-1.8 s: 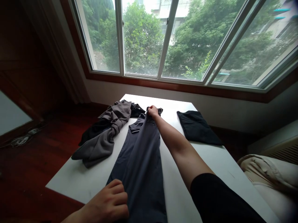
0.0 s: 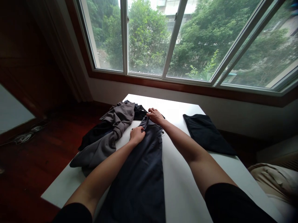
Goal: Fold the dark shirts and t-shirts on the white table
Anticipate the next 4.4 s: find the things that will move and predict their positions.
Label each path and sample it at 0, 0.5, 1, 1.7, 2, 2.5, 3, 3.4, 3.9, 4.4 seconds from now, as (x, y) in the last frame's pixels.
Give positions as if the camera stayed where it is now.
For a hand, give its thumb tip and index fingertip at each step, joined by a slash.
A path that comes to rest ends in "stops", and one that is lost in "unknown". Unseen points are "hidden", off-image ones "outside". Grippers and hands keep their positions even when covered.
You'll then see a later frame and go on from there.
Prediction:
navy polo shirt with white trim: (142, 163) (143, 163) (148, 163) (153, 164) (152, 166) (153, 164) (153, 164) (152, 164) (147, 164) (143, 167)
left hand: (144, 132)/(144, 131) (149, 153)/(150, 152) (153, 220)/(149, 209) (208, 222)/(200, 213) outside/(204, 216) (205, 220)/(199, 215) (208, 221)/(197, 216) (205, 220)/(194, 215) (163, 208)/(164, 209) (123, 190)/(132, 185)
right hand: (149, 117)/(147, 117) (174, 118)/(171, 116) (183, 118)/(184, 119) (177, 112)/(175, 108) (168, 118)/(167, 116) (181, 123)/(181, 123) (170, 126)/(179, 125) (169, 123)/(172, 118) (161, 116)/(159, 114) (149, 112)/(148, 113)

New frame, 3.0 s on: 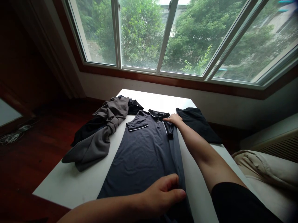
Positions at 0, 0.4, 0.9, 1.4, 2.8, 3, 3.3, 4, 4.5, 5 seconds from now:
navy polo shirt with white trim: (146, 155) (145, 155) (141, 155) (137, 158) (136, 154) (137, 154) (146, 151) (150, 150) (149, 151) (152, 151)
left hand: (192, 197)/(183, 195) (189, 196)/(181, 194) (153, 190)/(154, 192) (115, 178)/(126, 174) (109, 179)/(110, 181) (112, 178)/(114, 177) (122, 168)/(123, 166) (126, 163)/(132, 155) (142, 166)/(150, 157) (163, 201)/(174, 182)
right hand: (163, 119)/(172, 118) (162, 116)/(166, 111) (155, 109)/(153, 108) (143, 106)/(142, 107) (148, 112)/(153, 109) (154, 112)/(155, 107) (167, 110)/(167, 105) (170, 119)/(173, 116) (164, 132)/(168, 125) (166, 129)/(166, 125)

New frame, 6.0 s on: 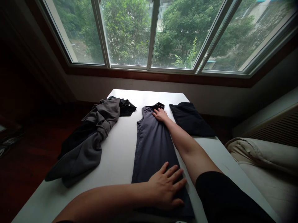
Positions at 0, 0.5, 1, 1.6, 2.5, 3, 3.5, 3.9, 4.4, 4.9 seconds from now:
left hand: (186, 207)/(189, 181) (142, 131)/(142, 127) (142, 129)/(142, 128) (142, 129)/(142, 129) (138, 129)/(138, 130) (137, 129)/(138, 125) (144, 134)/(143, 125) (145, 135)/(142, 125) (161, 161)/(164, 149) (167, 180)/(171, 161)
right hand: (153, 114)/(154, 110) (146, 113)/(142, 111) (148, 110)/(146, 110) (153, 107)/(151, 106) (149, 106)/(149, 106) (146, 108)/(143, 105) (142, 112)/(144, 108) (147, 115)/(149, 110) (155, 122)/(156, 116) (156, 116)/(159, 112)

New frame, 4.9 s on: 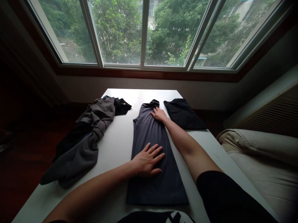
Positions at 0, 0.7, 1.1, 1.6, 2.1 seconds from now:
right hand: (151, 112)/(153, 109) (151, 113)/(151, 110) (151, 108)/(152, 106) (152, 107)/(152, 106) (156, 107)/(157, 107)

